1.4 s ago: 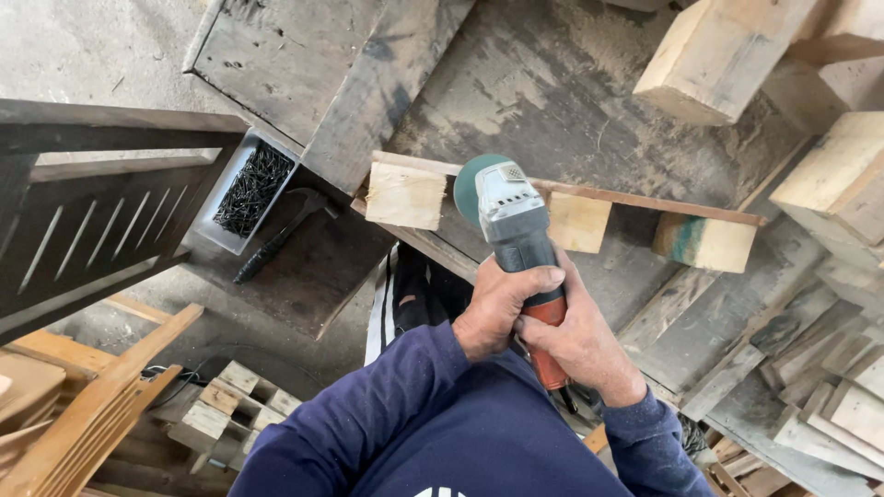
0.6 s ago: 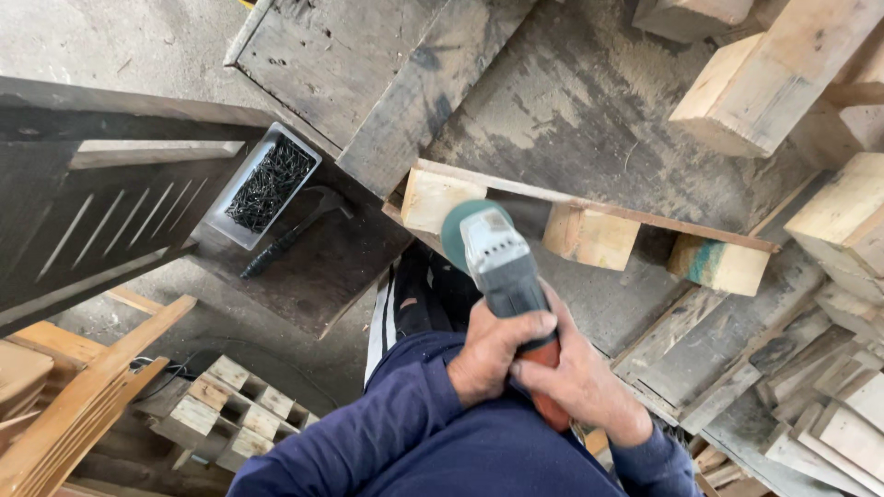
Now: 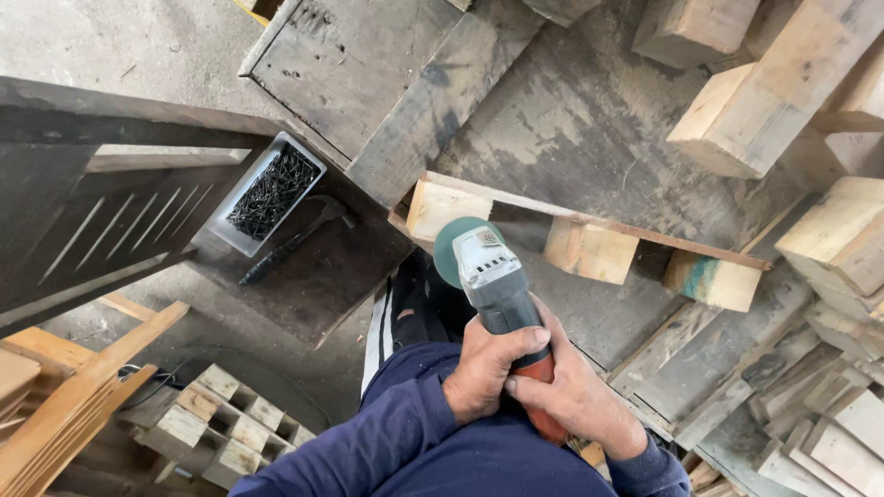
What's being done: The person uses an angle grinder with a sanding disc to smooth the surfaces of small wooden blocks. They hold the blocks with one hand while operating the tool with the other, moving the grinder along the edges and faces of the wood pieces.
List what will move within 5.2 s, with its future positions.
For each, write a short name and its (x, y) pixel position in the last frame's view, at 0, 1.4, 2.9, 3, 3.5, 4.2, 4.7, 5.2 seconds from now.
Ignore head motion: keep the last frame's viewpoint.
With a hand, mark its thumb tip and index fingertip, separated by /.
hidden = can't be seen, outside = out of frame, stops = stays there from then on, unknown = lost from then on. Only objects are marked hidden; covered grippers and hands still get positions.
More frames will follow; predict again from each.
angle grinder with green sanding disc: (503, 306) (473, 282) (502, 312) (514, 314) (516, 319) (530, 277) (599, 287) (637, 299)
left hand: (534, 318)/(532, 295) (508, 322)/(509, 301) (529, 350)/(527, 323) (544, 347)/(541, 321) (548, 354)/(543, 328) (557, 314)/(554, 294) (622, 319)/(618, 305) (661, 329)/(657, 320)
right hand: (508, 373)/(522, 280) (490, 368)/(500, 273) (500, 387)/(527, 305) (510, 384)/(541, 303) (516, 397)/(542, 315) (524, 356)/(553, 275) (583, 359)/(622, 289) (624, 366)/(654, 302)

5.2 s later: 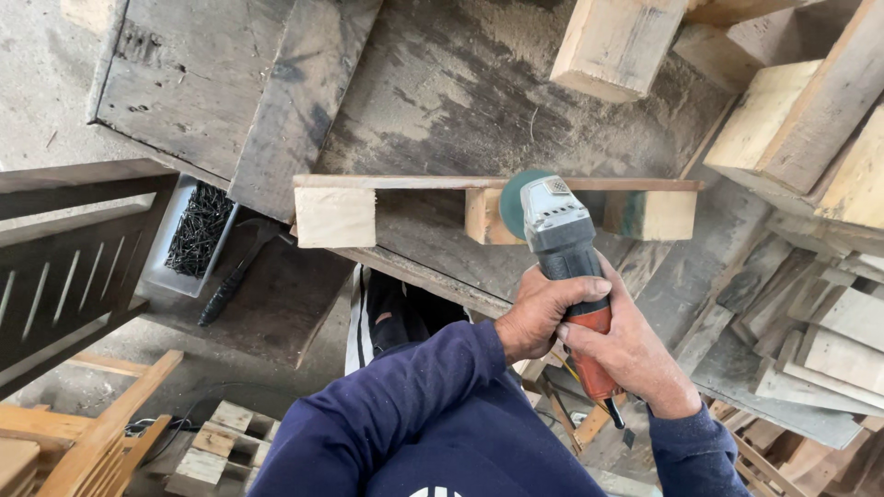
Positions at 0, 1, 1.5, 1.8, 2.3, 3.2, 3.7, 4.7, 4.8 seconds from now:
angle grinder with green sanding disc: (568, 257) (567, 256) (542, 266) (541, 274) (540, 296) (537, 310) (557, 315) (572, 276) (571, 276)
left hand: (595, 284)/(595, 272) (594, 287)/(591, 273) (577, 314)/(574, 299) (572, 321)/(570, 307) (569, 337)/(565, 317) (561, 351)/(558, 332) (583, 352)/(583, 332) (597, 317)/(593, 308) (599, 316)/(596, 308)
right hand: (567, 331)/(589, 253) (563, 329)/(588, 250) (541, 349)/(558, 271) (542, 360)/(562, 282) (532, 376)/(559, 297) (526, 388)/(558, 316) (536, 380)/(584, 313) (558, 349)/(588, 284) (559, 351)/(590, 285)

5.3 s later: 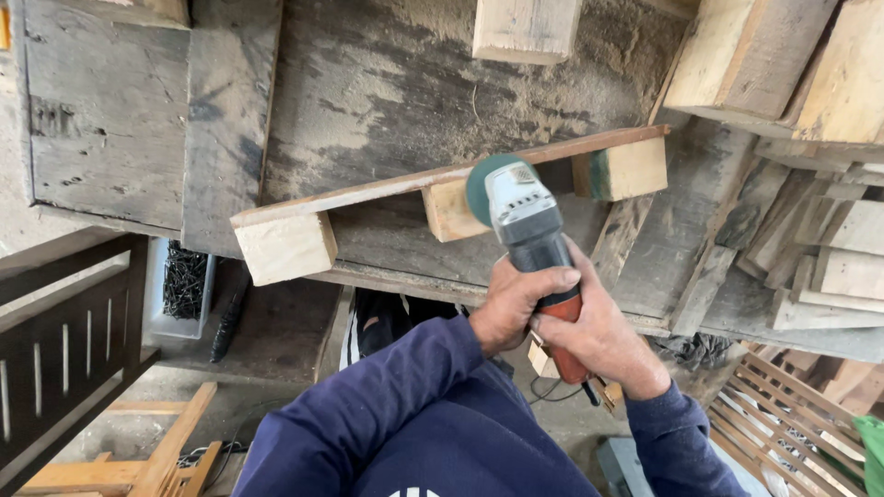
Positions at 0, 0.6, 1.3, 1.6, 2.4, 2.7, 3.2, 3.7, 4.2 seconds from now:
angle grinder with green sanding disc: (536, 246) (595, 232) (552, 250) (604, 236) (518, 248) (495, 249) (564, 237) (505, 272) (508, 292)
left hand: (564, 273)/(563, 258) (628, 261)/(622, 244) (586, 278)/(579, 257) (636, 266)/(628, 247) (549, 276)/(546, 258) (526, 276)/(527, 259) (594, 268)/(596, 250) (539, 307)/(538, 289) (543, 322)/(542, 302)
right hand: (539, 324)/(562, 241) (586, 303)/(620, 231) (560, 323)/(577, 238) (595, 307)/(629, 229) (530, 327)/(539, 235) (510, 331)/(521, 237) (566, 315)/(591, 229) (518, 355)/(527, 263) (516, 372)/(532, 282)

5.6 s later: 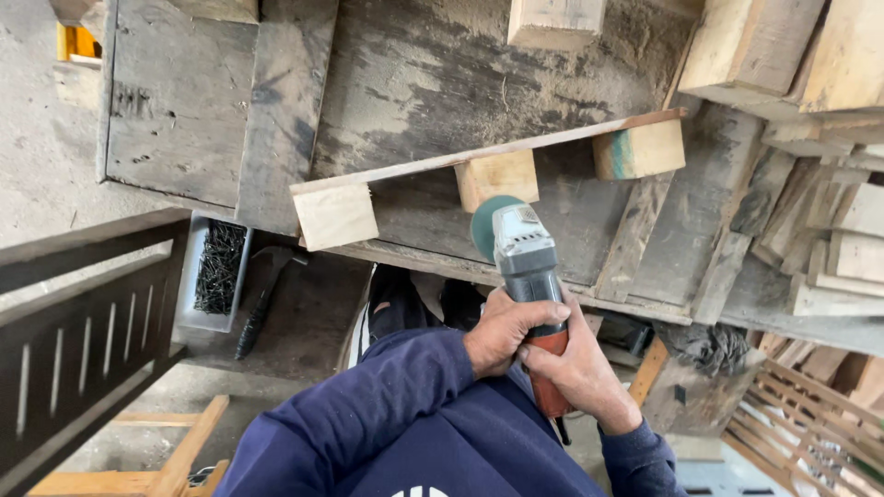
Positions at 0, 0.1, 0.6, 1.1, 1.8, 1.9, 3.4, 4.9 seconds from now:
angle grinder with green sanding disc: (532, 279) (540, 275) (557, 267) (556, 233) (622, 198) (633, 194) (691, 168) (656, 190)
left hand: (561, 304)/(563, 292) (569, 302)/(564, 289) (586, 296)/(576, 275) (587, 262)/(580, 253) (651, 220)/(638, 210) (662, 218)/(649, 207) (715, 192)/(693, 184) (687, 216)/(668, 210)
right hand: (522, 349)/(546, 284) (534, 344)/(563, 271) (564, 341)/(577, 258) (560, 308)/(575, 233) (621, 262)/(643, 193) (631, 258)/(654, 192) (701, 223)/(697, 164) (668, 250)/(659, 193)

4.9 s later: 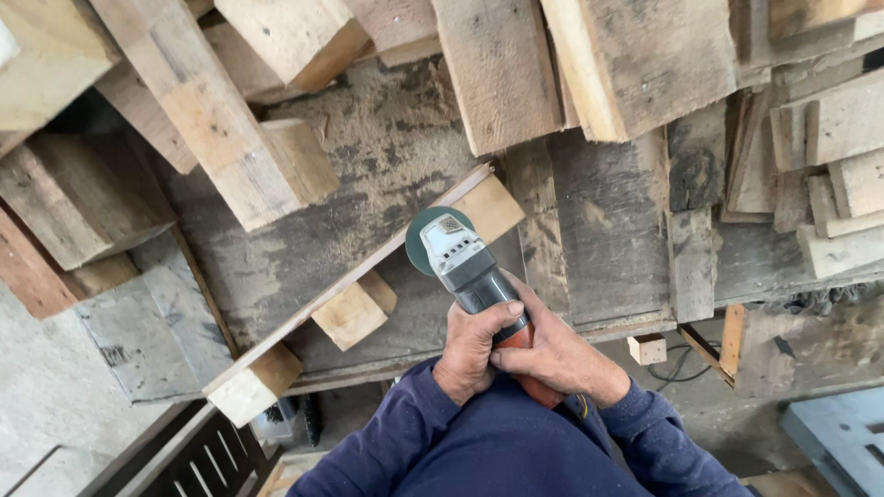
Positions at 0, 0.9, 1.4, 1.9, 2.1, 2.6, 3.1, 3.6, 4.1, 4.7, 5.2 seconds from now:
angle grinder with green sanding disc: (479, 286) (496, 299) (492, 269) (511, 300) (501, 292) (514, 310) (534, 271) (545, 258) (539, 269) (538, 320) (566, 312)
left hand: (513, 309)/(508, 294) (527, 311)/(527, 286) (522, 296)/(526, 277) (532, 319)/(535, 300) (533, 319)/(533, 298) (539, 320)/(541, 301) (567, 309)/(568, 291) (579, 296)/(582, 284) (568, 306)/(571, 285) (566, 346)/(565, 317) (591, 350)/(592, 325)
right hand: (500, 361)/(500, 272) (507, 368)/(520, 276) (510, 345)/(529, 261) (510, 367)/(531, 281) (513, 371)/(531, 280) (517, 377)/(536, 289) (545, 350)/(568, 271) (551, 336)/(574, 257) (552, 348)/(570, 266) (545, 390)/(568, 304) (573, 384)/(595, 301)

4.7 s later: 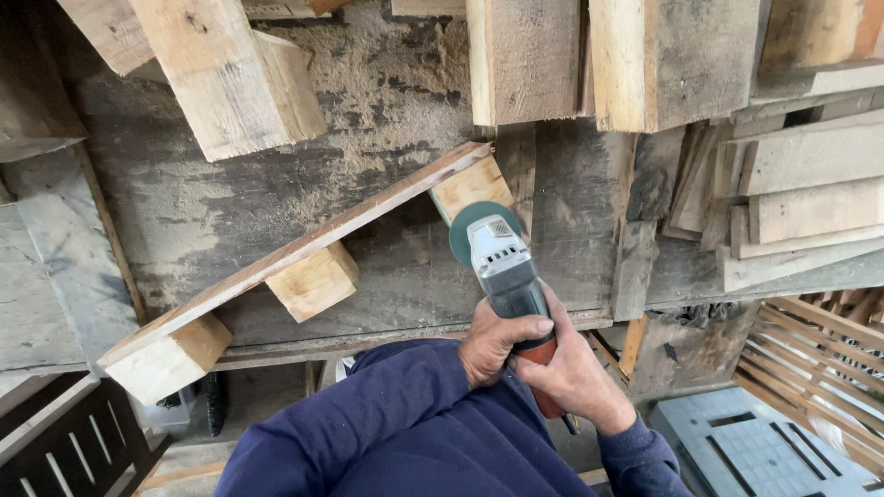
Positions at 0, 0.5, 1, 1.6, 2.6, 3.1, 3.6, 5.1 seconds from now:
angle grinder with green sanding disc: (515, 294) (540, 288) (537, 297) (533, 297) (531, 271) (518, 239) (503, 273) (480, 300)
left hand: (545, 319)/(542, 292) (564, 325)/(563, 302) (567, 329)/(560, 298) (560, 315)/(556, 295) (557, 280)/(553, 255) (549, 275)/(547, 258) (533, 309)/(532, 292) (511, 320)/(511, 297)
right hand: (519, 363)/(542, 281) (541, 357)/(566, 280) (543, 368)/(565, 285) (537, 364)/(555, 282) (532, 333)/(554, 254) (525, 312)/(548, 239) (512, 346)/(531, 267) (494, 375)/(504, 280)

